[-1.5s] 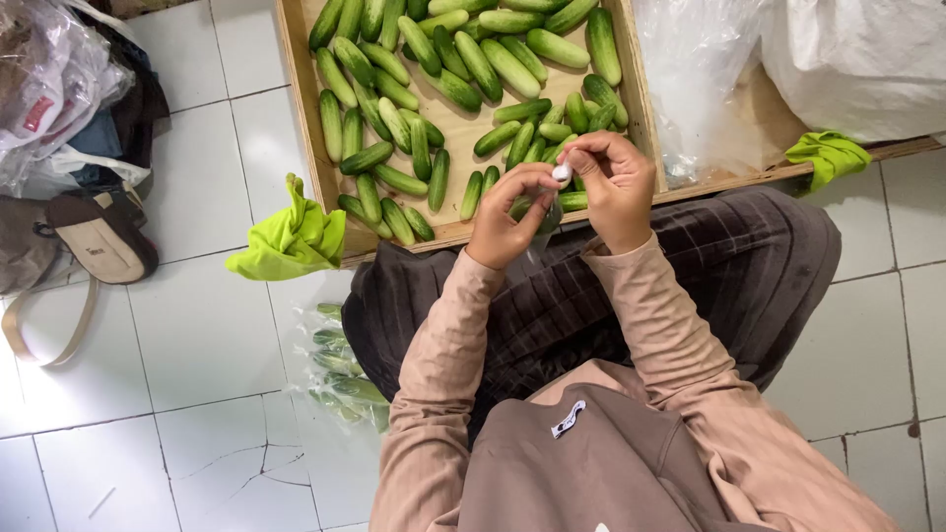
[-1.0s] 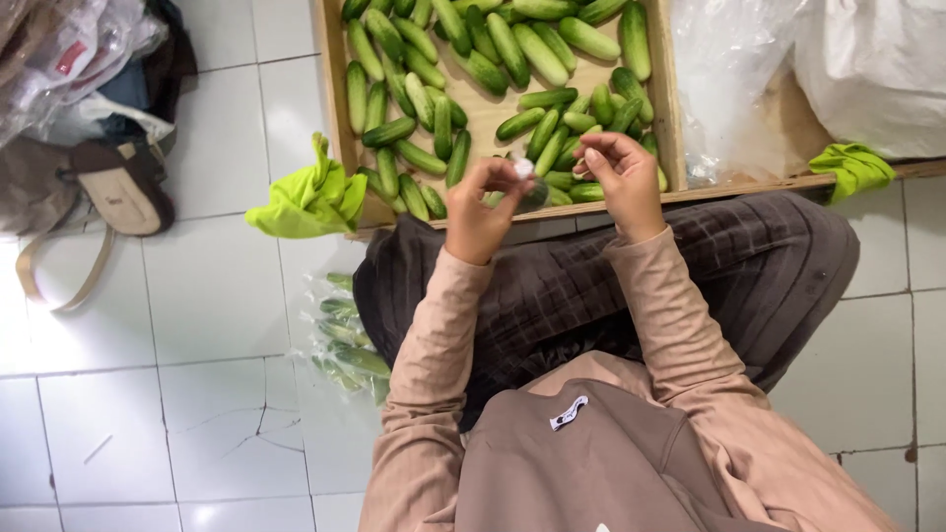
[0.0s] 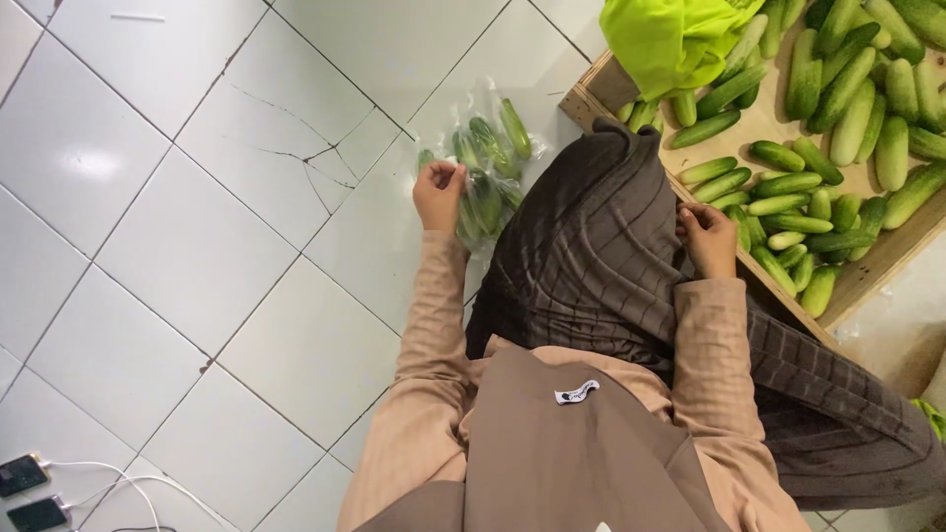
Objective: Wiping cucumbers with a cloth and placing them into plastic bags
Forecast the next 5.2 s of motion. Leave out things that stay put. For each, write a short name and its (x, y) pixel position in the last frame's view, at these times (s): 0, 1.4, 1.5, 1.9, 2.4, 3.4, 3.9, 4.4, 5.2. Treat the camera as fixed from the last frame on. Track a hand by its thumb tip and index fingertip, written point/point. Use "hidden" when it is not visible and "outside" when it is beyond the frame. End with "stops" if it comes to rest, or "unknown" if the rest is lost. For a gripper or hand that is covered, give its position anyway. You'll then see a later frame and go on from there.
left hand: (463, 166)/(452, 171) (531, 161)/(523, 164) (530, 161)/(522, 163) (530, 161)/(522, 164) (533, 161)/(525, 164) (539, 163)/(533, 170) (535, 168)/(530, 174) (455, 206)/(440, 191) (460, 199)/(440, 184)
right hand: (681, 209)/(681, 204) (675, 59)/(685, 80) (680, 62)/(688, 87) (671, 66)/(682, 85) (674, 67)/(680, 88) (664, 71)/(669, 88) (621, 148)/(638, 132) (468, 203)/(472, 193) (473, 206)/(474, 209)

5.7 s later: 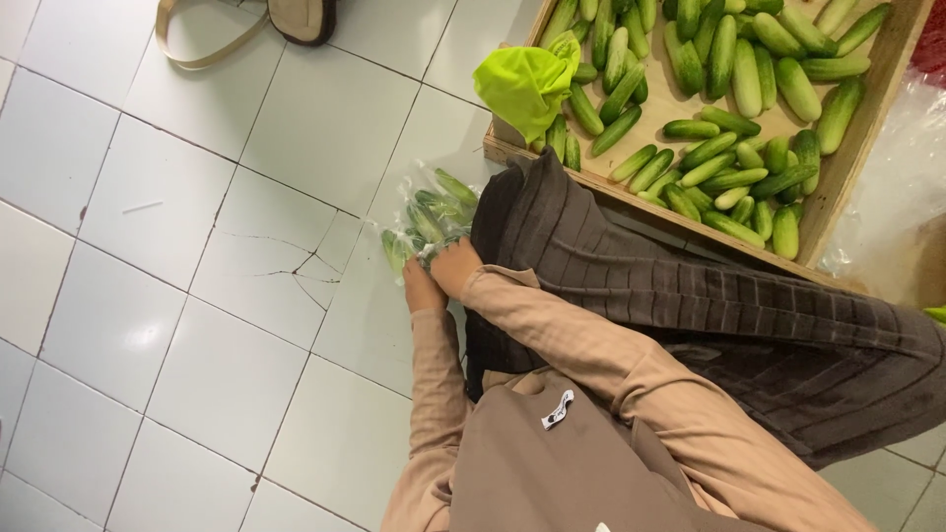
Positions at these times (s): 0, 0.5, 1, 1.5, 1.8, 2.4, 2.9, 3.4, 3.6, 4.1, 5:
lime green cloth: (526, 86) (526, 86) (531, 78) (554, 72) (720, 118) (749, 220) (721, 218) (800, 199) (788, 191) (752, 167) (757, 175)
green cucumber: hidden hidden hidden hidden (572, 99) (572, 99) (527, 111) (758, 138) (745, 177) (786, 167) (790, 136)
left hand: (435, 268)/(413, 253) (471, 193)/(454, 172) (523, 114)/(504, 76) (532, 119)/(520, 97) (683, 166)/(697, 148) (635, 143)/(635, 139) (537, 113)/(524, 108) (708, 159)/(686, 116) (693, 193)/(688, 155) (705, 202)/(724, 163) (702, 144)/(704, 138)
right hand: (440, 265)/(443, 266) (505, 137)/(497, 118) (538, 87)/(554, 80) (574, 73)/(567, 70) (743, 124)/(750, 94) (772, 199)/(760, 199) (736, 198)/(730, 197) (829, 193)/(817, 181) (788, 202)/(792, 179) (740, 175)/(773, 141) (731, 165)/(749, 137)

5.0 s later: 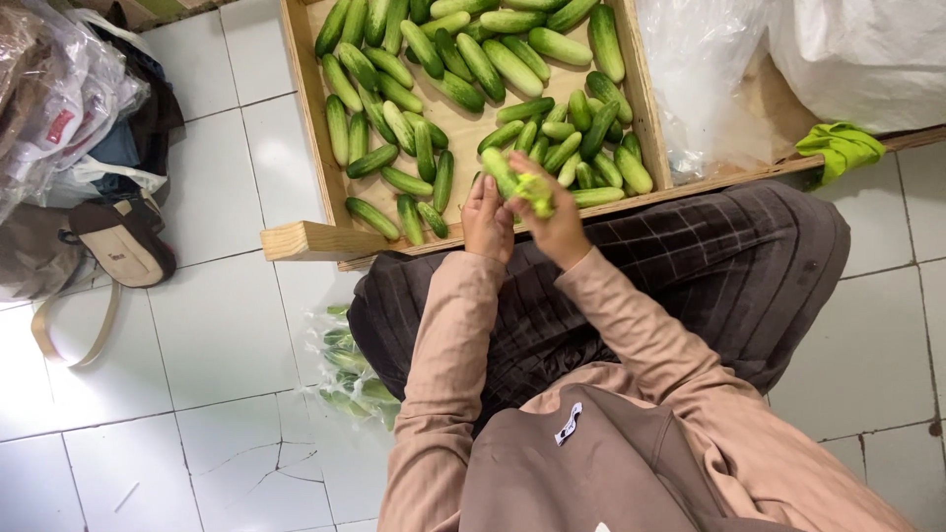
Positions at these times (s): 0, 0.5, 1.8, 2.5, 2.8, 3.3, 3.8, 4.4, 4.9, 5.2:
lime green cloth: (532, 192) (539, 177) (511, 197) (560, 163) (582, 164) (592, 176) (534, 197) (556, 175) (559, 172) (550, 183)
green cucumber: (507, 177) (523, 209) (510, 201) (560, 195) (560, 187) (536, 210) (539, 179) (552, 197) (583, 171) (573, 157)
left hand: (491, 174)/(495, 162) (506, 188)/(510, 169) (519, 200)/(503, 169) (569, 221)/(550, 182) (544, 217)/(536, 187) (508, 220)/(529, 190) (514, 214)/(516, 182) (550, 218)/(537, 190) (573, 220)/(564, 230) (558, 214)/(564, 235)
right hand: (506, 199)/(509, 161) (522, 183)/(540, 132) (523, 214)/(515, 184) (597, 136)/(578, 144) (601, 130)/(578, 139) (632, 149)/(626, 127) (532, 203)/(556, 148) (594, 144)/(574, 159) (583, 156)/(569, 151) (565, 166)/(546, 168)

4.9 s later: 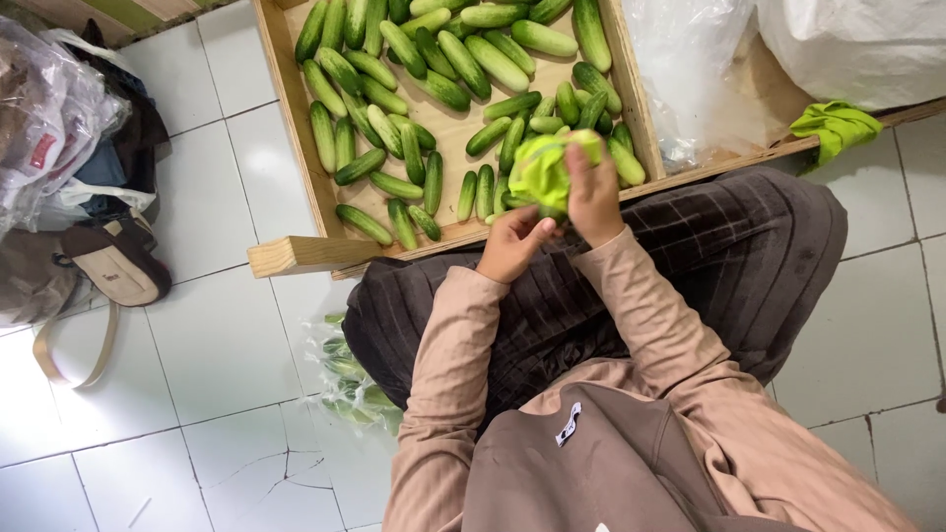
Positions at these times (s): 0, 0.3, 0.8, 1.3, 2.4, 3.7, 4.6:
lime green cloth: (545, 171) (537, 184) (528, 217) (542, 209) (535, 218) (549, 204) (391, 176)
green cucumber: (566, 174) (556, 160) (520, 186) (536, 201) (511, 181) (511, 181) (421, 197)
left hand: (563, 219)/(555, 229) (547, 214)/(554, 234) (501, 188)/(508, 167) (534, 192)/(540, 166) (499, 171)/(504, 155) (492, 175)/(504, 172) (459, 197)/(465, 191)
right hand: (569, 154)/(555, 150) (551, 166)/(532, 168) (542, 177)/(525, 210) (544, 162)/(535, 190) (532, 192)/(525, 184) (574, 174)/(554, 191) (392, 190)/(385, 175)

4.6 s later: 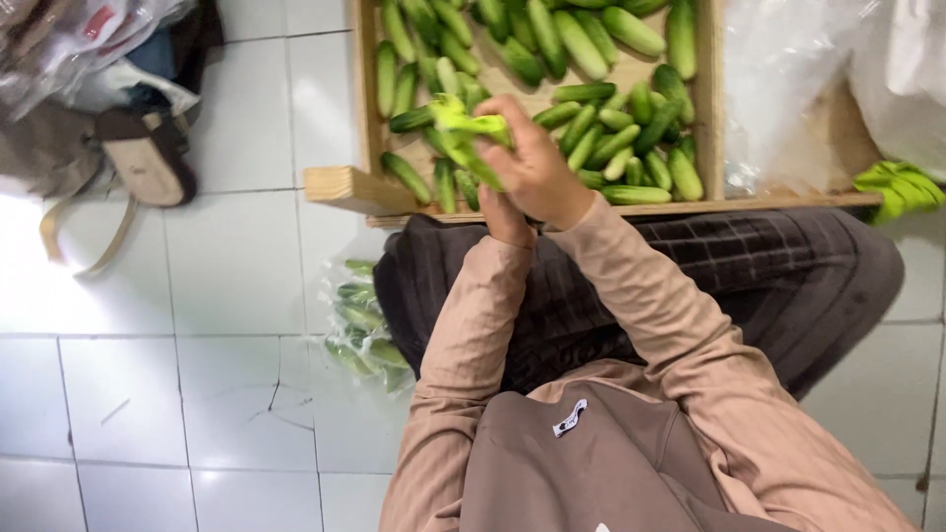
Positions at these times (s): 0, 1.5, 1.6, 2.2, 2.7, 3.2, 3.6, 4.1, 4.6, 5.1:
lime green cloth: (467, 130) (352, 190) stops
green cucumber: (476, 163) (658, 122) (718, 110) (747, 118) (756, 109) (863, 76) (944, 111) (860, 187) (749, 206) (731, 171)
clear plastic bag: hidden hidden hidden hidden hidden (810, 110) (855, 105) (768, 124) (640, 141) (591, 136)
left hand: (516, 171)/(521, 167) (636, 134)/(637, 106) (684, 133)/(689, 102) (711, 182)/(717, 169) (702, 183)/(709, 172) (700, 175)/(708, 167) (730, 143)/(741, 161) (706, 102)/(714, 76) (581, 129)/(582, 88) (528, 138)/(523, 115)
right hand: (476, 143)/(472, 126) (646, 123)/(654, 108) (697, 113)/(706, 100) (720, 136)/(740, 129) (749, 127)/(753, 124) (826, 98)/(842, 78) (900, 86)/(918, 89) (832, 162)/(834, 160) (727, 180)/(731, 176) (696, 142)/(707, 145)

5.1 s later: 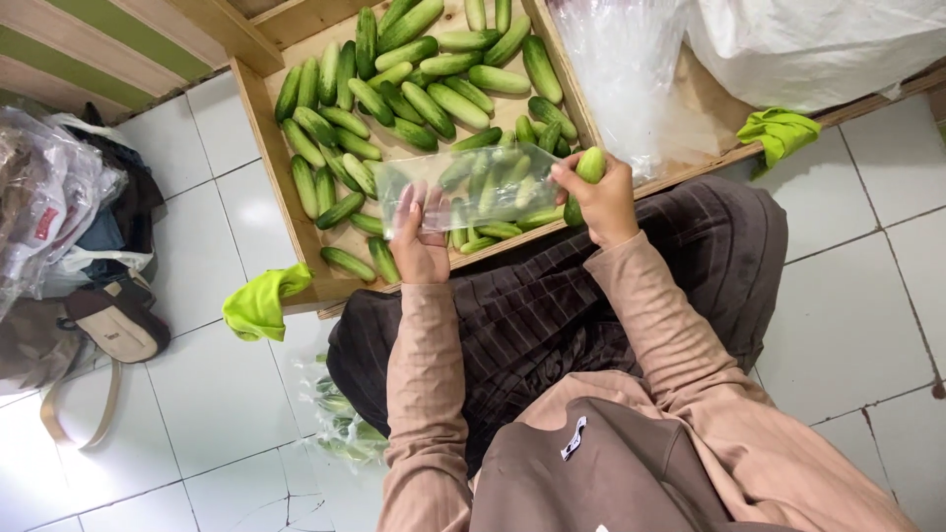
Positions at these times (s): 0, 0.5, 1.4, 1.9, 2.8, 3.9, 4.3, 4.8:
green cucumber: (585, 183) (509, 199) (527, 192) (526, 197) (468, 190) (463, 224) (469, 235) (482, 243)
clear plastic bag: (464, 189) (498, 240) (482, 224) (481, 223) (489, 246) (461, 220) (467, 227) (480, 234)
left hand: (417, 207)/(408, 188) (498, 226)/(499, 219) (484, 217)/(471, 212) (482, 217)/(471, 214) (484, 218)/(480, 219) (420, 212)/(439, 198) (439, 213)/(460, 193) (465, 219)/(489, 227)
right hand: (546, 169)/(558, 167) (491, 222)/(495, 210) (523, 223)/(532, 152) (519, 214)/(528, 184) (451, 207)/(455, 164) (451, 207)/(448, 200) (461, 209)/(460, 209) (458, 213)/(460, 214)

